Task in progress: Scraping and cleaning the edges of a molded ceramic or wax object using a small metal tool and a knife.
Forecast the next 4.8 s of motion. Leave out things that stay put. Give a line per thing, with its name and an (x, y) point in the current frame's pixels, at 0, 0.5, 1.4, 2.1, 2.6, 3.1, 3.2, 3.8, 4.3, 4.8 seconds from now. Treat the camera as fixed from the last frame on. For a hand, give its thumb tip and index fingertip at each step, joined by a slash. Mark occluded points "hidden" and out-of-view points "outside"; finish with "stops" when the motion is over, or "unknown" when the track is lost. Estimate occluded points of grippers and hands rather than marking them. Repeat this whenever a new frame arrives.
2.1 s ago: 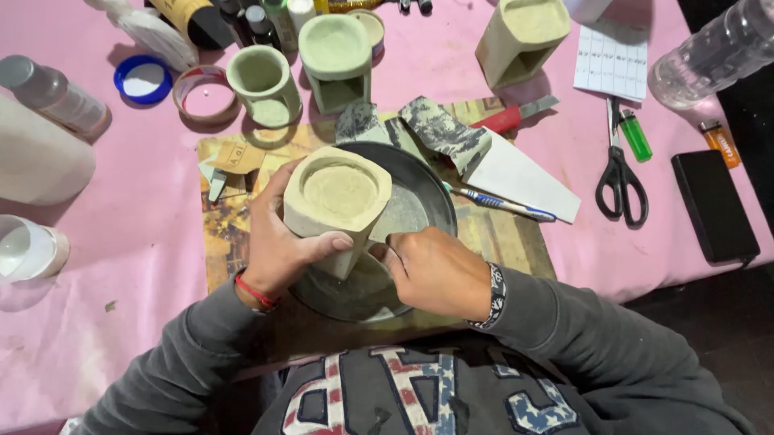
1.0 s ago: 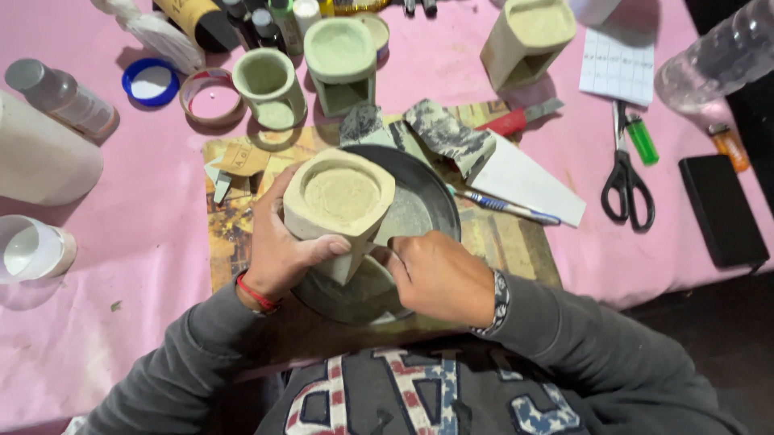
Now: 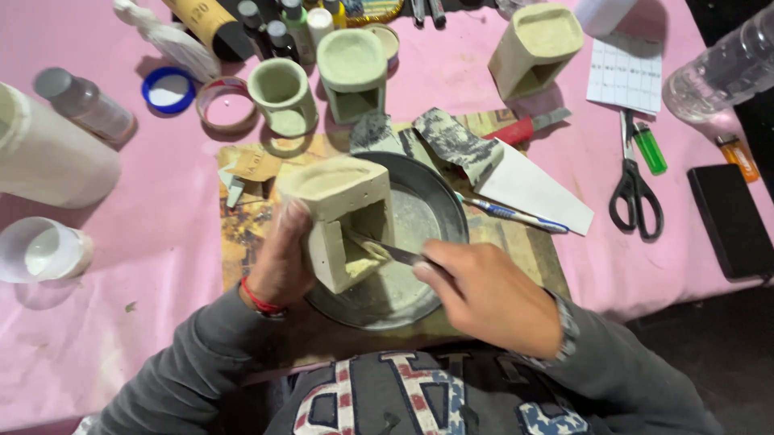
beige square molded burner with side opening: (339, 220) (353, 237) (355, 242) (349, 234) stops
black-handled metal knife: (414, 260) (442, 259) (401, 259) (401, 241) (395, 255) (402, 222) (393, 250) (399, 246) (405, 224) (395, 249)
left hand: (294, 203)/(336, 171) (301, 192)/(351, 191) (356, 231)/(359, 200) (356, 231)/(353, 193) (361, 232)/(358, 197) (361, 234)/(355, 191) (361, 232)/(357, 194) (364, 234)/(361, 198) (366, 243)/(358, 196) (360, 239)/(352, 193)
right hand: (419, 271)/(433, 273) (454, 269)/(464, 272) (425, 264)/(420, 256) (419, 246)/(424, 248) (422, 266)/(419, 260) (418, 237)/(426, 233) (420, 265)/(420, 258) (416, 255)/(421, 253) (407, 237)/(424, 232) (416, 266)/(419, 255)

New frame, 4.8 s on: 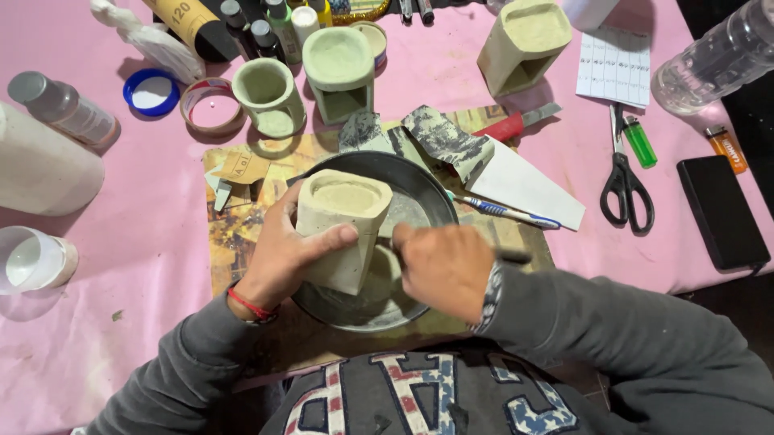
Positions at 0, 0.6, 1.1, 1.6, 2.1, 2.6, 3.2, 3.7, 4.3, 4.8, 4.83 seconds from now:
beige square molded burner with side opening: (343, 228) (341, 227) (342, 230) (341, 228) (331, 218) (358, 224) (362, 225) (347, 228) (331, 213) (351, 228) (351, 228)
black-handled metal knife: (388, 243) (392, 240) (388, 250) (389, 240) (398, 252) (453, 260) (467, 255) (459, 243) (460, 240) (467, 239) (466, 239)
left hand: (351, 233)/(343, 187) (349, 233)/(342, 186) (350, 234)/(343, 187) (352, 237)/(340, 186) (332, 238)/(328, 171) (369, 269)/(350, 171) (382, 280)/(346, 170) (296, 207)/(338, 193) (251, 183)/(355, 176) (316, 244)/(358, 189) (317, 243)/(356, 188)
right hand: (410, 259)/(413, 248) (413, 253)/(417, 247) (410, 264)/(413, 255) (399, 252)/(412, 246) (412, 265)/(416, 260) (472, 276)/(477, 271) (481, 266)/(485, 260) (467, 253)/(473, 253) (469, 251)/(471, 252) (475, 249)/(477, 256) (475, 250)/(475, 252)

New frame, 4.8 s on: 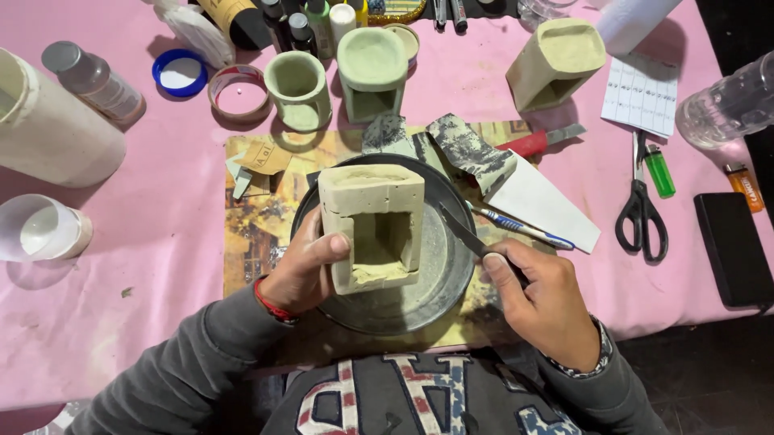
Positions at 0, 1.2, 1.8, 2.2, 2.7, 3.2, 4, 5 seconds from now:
beige square molded burner with side opening: (371, 230) (354, 210) (364, 204) (364, 201) (362, 204) (369, 205) (370, 210) (366, 213)
black-handled metal knife: (480, 249) (487, 267) (397, 245) (391, 249) (393, 246) (392, 258) stops
left hand: (341, 241)/(376, 191) (349, 249)/(335, 173) (381, 255)/(342, 168) (385, 242)/(343, 160) (380, 246)/(347, 172) (389, 244)/(337, 158) (387, 250)/(350, 165) (382, 242)/(355, 173)
right hand: (489, 260)/(487, 262) (500, 274)/(486, 275) (411, 263)/(418, 257) (402, 264)/(412, 275) (407, 256)/(407, 263) (400, 274)/(402, 282) (400, 272)/(414, 288) (394, 269)/(411, 285)

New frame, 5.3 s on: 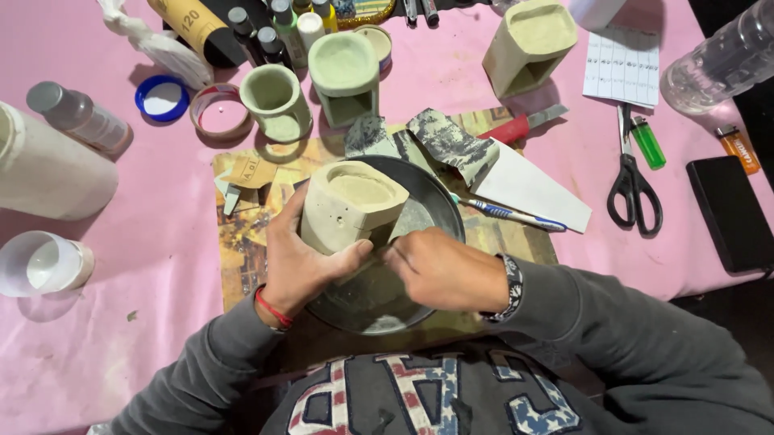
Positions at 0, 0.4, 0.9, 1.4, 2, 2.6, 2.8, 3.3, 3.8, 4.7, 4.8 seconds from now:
beige square molded burner with side opening: (352, 211) (343, 215) (346, 216) (343, 211) (343, 212) (341, 212) (343, 214) (340, 217) (348, 228) (357, 223) (359, 223)
black-handled metal knife: (386, 248) (373, 260) (380, 264) (371, 269) (381, 263) (383, 259) (375, 265) (386, 258) (419, 253) (456, 224) (454, 215)
left hand: (365, 245)/(338, 181) (359, 241)/(328, 177) (360, 246)/(333, 179) (359, 243)/(327, 174) (355, 239)/(328, 179) (352, 237)/(328, 181) (355, 238)/(329, 179) (332, 221)/(329, 185) (303, 194)/(344, 189) (308, 202)/(340, 190) (314, 204)/(345, 194)
right hand: (386, 258)/(406, 273) (377, 265)/(399, 283) (388, 270)/(411, 283) (377, 273)/(401, 292) (391, 266)/(412, 281) (391, 262)/(414, 278) (380, 270)/(407, 284) (394, 263)/(419, 287) (422, 259)/(452, 287) (464, 234)/(457, 259) (462, 230)/(449, 241)

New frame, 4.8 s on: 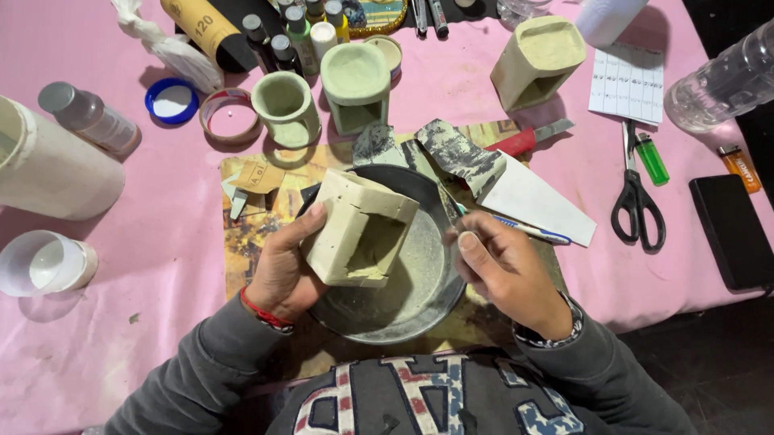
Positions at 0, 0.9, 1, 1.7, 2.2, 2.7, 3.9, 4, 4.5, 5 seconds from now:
beige square molded burner with side opening: (360, 228) (371, 233) (375, 240) (358, 243) (372, 267) (362, 254) (340, 251) (332, 244) stops
black-handled metal knife: (456, 222) (458, 241) (451, 253) (439, 237) (445, 240) (433, 236) (396, 230) (387, 259) (394, 231) (393, 234)
left hand: (317, 208)/(348, 199) (309, 204)/(363, 212) (313, 208)/(364, 214) (302, 203)/(369, 203) (296, 206)/(383, 251) (287, 245)/(354, 227) (320, 217)/(356, 221) (315, 211)/(347, 213) stops
right hand: (463, 237)/(450, 248) (425, 266)/(420, 228) (417, 276)/(411, 248) (448, 249)/(443, 233) (420, 269)/(415, 222) (407, 264)/(398, 251) (401, 233)/(425, 241) (395, 263)/(421, 267) (396, 234)/(426, 237) (395, 238)/(423, 239)

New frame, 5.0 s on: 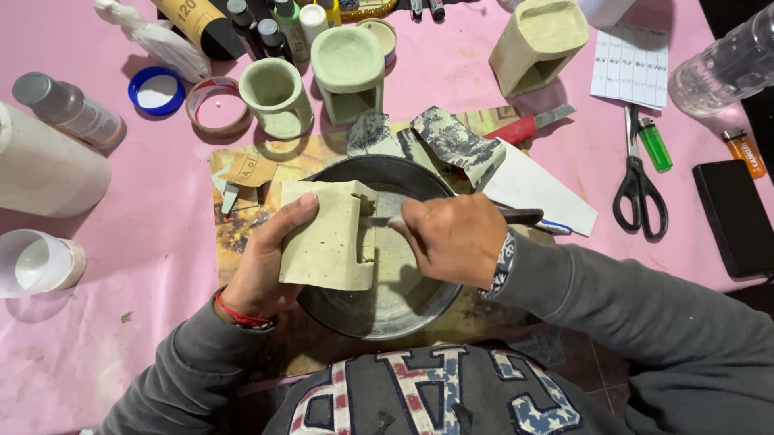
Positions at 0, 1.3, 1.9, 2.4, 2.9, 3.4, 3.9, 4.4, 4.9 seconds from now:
beige square molded burner with side opening: (328, 236) (326, 231) (336, 251) (331, 244) (325, 241) (329, 244) (330, 245) stops
black-handled metal knife: (388, 222) (383, 244) (396, 233) (395, 261) (389, 245) (388, 247) (391, 220) (390, 229) (393, 241)
left hand: (306, 199)/(341, 200) (305, 198)/(340, 197) (322, 215)/(357, 220) (307, 207)/(345, 207) (302, 210)/(346, 207) (309, 213)/(347, 209) (310, 216)/(346, 215) (309, 213)/(346, 212) (313, 219)/(352, 218)
right hand: (390, 226)/(420, 227) (390, 248)/(417, 245) (402, 239)/(431, 238) (405, 279)/(397, 242) (400, 255)/(395, 233) (397, 255)/(396, 239) (401, 230)/(398, 208) (401, 236)/(400, 219) (400, 249)/(403, 232)

